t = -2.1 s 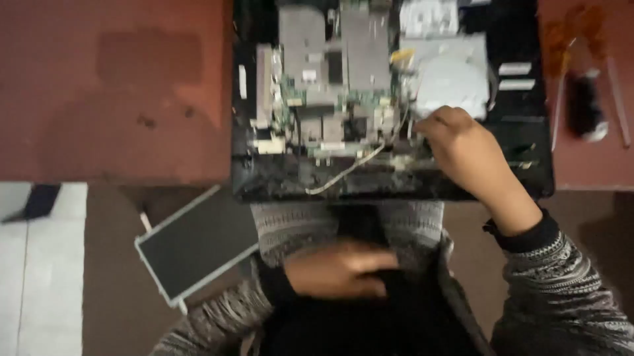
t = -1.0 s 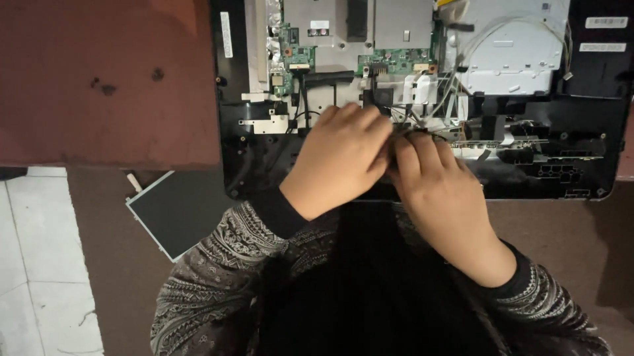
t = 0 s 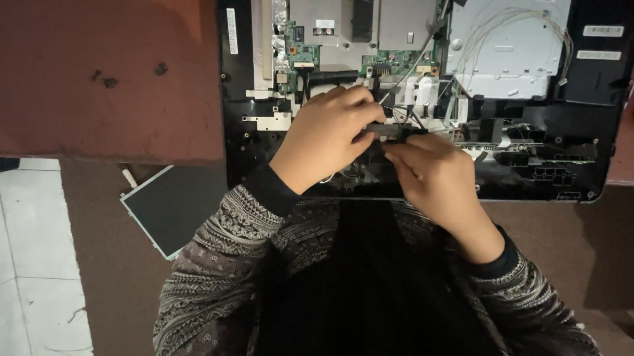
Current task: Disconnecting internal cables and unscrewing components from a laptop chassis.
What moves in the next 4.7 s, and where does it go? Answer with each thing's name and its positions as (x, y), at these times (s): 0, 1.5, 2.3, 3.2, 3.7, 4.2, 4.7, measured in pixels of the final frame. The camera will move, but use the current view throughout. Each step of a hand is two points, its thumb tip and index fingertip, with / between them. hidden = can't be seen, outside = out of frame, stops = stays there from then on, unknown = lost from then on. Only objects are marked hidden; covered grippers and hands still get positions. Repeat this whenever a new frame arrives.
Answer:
thin pale wire cable with connectors: (468, 47) (481, 174) (538, 128) (474, 130) (182, 179) (128, 130) (30, 38)
left hand: (369, 134)/(379, 120) (423, 206)/(466, 186) (487, 207)/(506, 221) (369, 161)/(393, 177) (9, 203)/(31, 199) (9, 175)/(11, 173) outside
right hand: (393, 154)/(390, 152) (415, 229)/(417, 231) (590, 161)/(627, 131) (602, 93)/(601, 96) (357, 169)/(348, 158) (283, 126)/(277, 132) outside

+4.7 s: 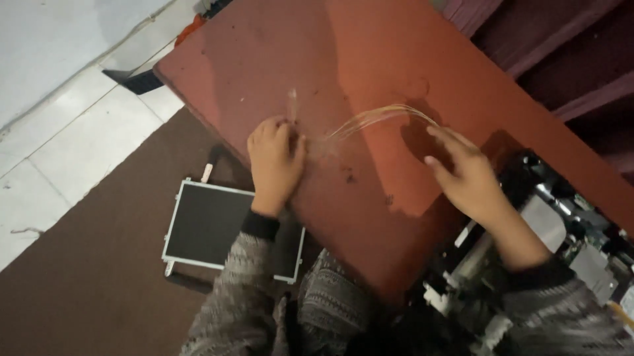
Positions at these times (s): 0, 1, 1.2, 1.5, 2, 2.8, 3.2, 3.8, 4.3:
thin pale wire cable with connectors: (345, 129) (353, 113) stops
left hand: (302, 133)/(295, 136) (266, 133)/(254, 125) (266, 140)/(244, 128) (246, 167)/(211, 154) (546, 332)/(552, 324) (508, 279)/(522, 253) (509, 280)/(532, 259) (547, 301)/(560, 265) (563, 311)/(584, 308)
right hand: (433, 157)/(431, 131) (428, 154)/(447, 113) (519, 185)/(544, 151) outside outside outside outside unknown

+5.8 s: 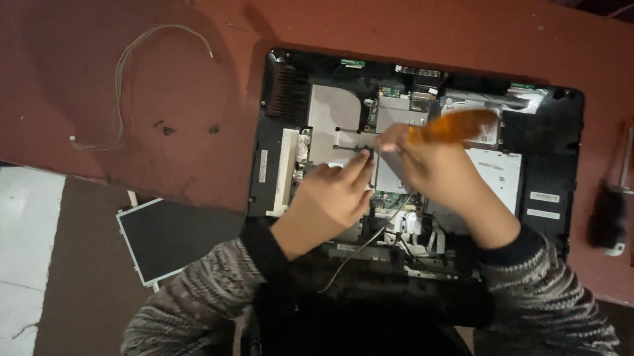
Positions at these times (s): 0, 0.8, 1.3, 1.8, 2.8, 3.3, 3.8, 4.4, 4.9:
long orange-handled screwdriver: (436, 132) (404, 122) (452, 114) (448, 135) (441, 94) (416, 113) (410, 115) (417, 114) (414, 92)
left hand: (368, 190)/(372, 165) (431, 129)/(393, 134) (433, 158)/(436, 142) (427, 136)/(464, 98) (425, 165)/(429, 83) (410, 145)/(422, 91) (425, 180)/(410, 86) (290, 97)/(297, 34) (433, 111)/(469, 47)
right hand: (389, 146)/(377, 145) (435, 143)/(418, 121) (495, 108)/(462, 107) (511, 113)/(432, 121) unknown

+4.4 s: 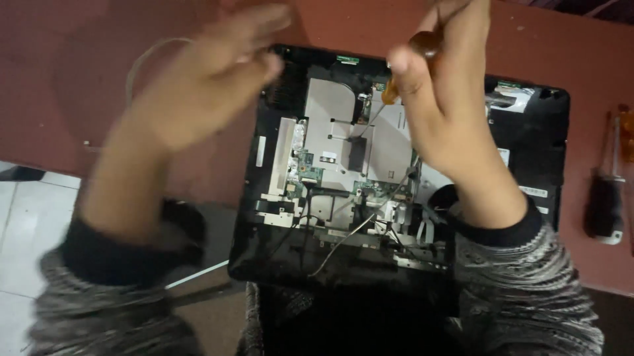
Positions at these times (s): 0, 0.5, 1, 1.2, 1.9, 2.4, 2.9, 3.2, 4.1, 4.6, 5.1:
long orange-handled screwdriver: (394, 84) (393, 67) (368, 48) (382, 58) (406, 83) (404, 82) (386, 67) (397, 65) (384, 86) (404, 73) (405, 74)
left hand: (277, 61)/(286, 8) (405, 76)/(426, 5) (415, 44)/(362, 15) (430, 46)/(408, 19) (440, 84)/(432, 34) (417, 101)/(408, 61) (431, 73)/(434, 29) (404, 73)/(439, 51) (414, 85)/(377, 64) (401, 83)/(426, 66) (400, 76)/(420, 83)
right hand: (406, 56)/(421, 20) (427, 16)/(416, 48) (383, 81)/(389, 52) (373, 80)/(381, 53) (367, 121)/(363, 111) (382, 119)/(384, 134) (373, 121)/(375, 131) (371, 127)/(364, 127) (380, 137)/(371, 135) (381, 133)/(369, 129) (383, 134)/(376, 136)

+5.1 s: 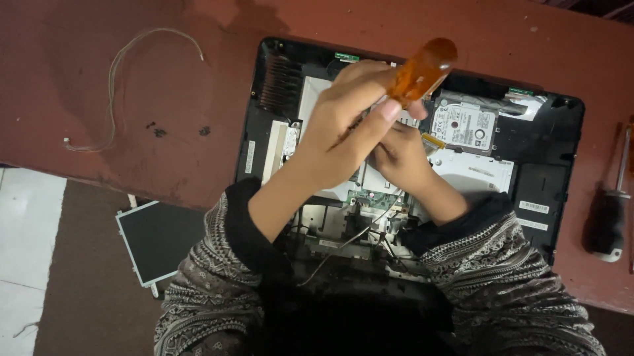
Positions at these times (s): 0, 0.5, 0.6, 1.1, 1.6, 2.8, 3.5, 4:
long orange-handled screwdriver: (407, 87) (378, 84) (396, 87) (366, 104) (406, 107) (413, 101) (401, 104) (402, 108)
left hand: (399, 104)/(422, 108) (407, 100)/(388, 72) (414, 115)/(416, 81) (411, 116)/(376, 98) (409, 125)/(425, 99) (422, 121)/(411, 89) (421, 127)/(404, 87) (406, 132)/(418, 126)
right hand: (381, 143)/(373, 145) (362, 138)/(368, 144) (368, 133)/(372, 147) (374, 138)/(373, 147) (373, 136)/(359, 136) (366, 145)/(359, 142) (377, 148)/(366, 143) (377, 142)/(367, 144)

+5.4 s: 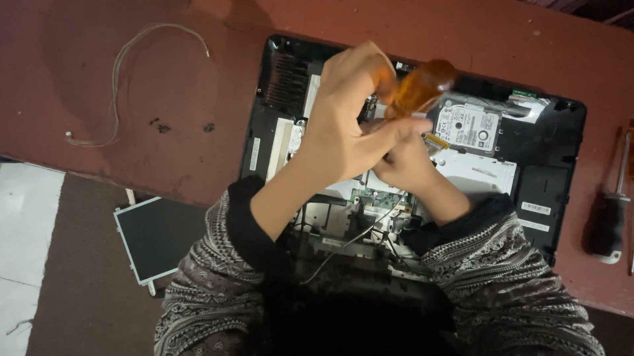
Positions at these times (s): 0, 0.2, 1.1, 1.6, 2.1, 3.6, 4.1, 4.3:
long orange-handled screwdriver: (408, 98) (404, 96) (400, 101) (392, 87) (414, 103) (405, 86) (407, 88) (406, 75)
left hand: (430, 118)/(388, 104) (428, 111)/(384, 101) (429, 123)/(385, 106) (420, 113)/(411, 103) (404, 115)/(424, 122) (393, 101)/(417, 93) (422, 118)/(391, 97) (394, 96)/(410, 88)
right hand: (380, 147)/(364, 141) (380, 146)/(364, 140) (380, 146)/(367, 140) (380, 147)/(369, 142) (380, 148)/(369, 145) (380, 145)/(376, 146) (379, 148)/(359, 137) (383, 145)/(370, 140)

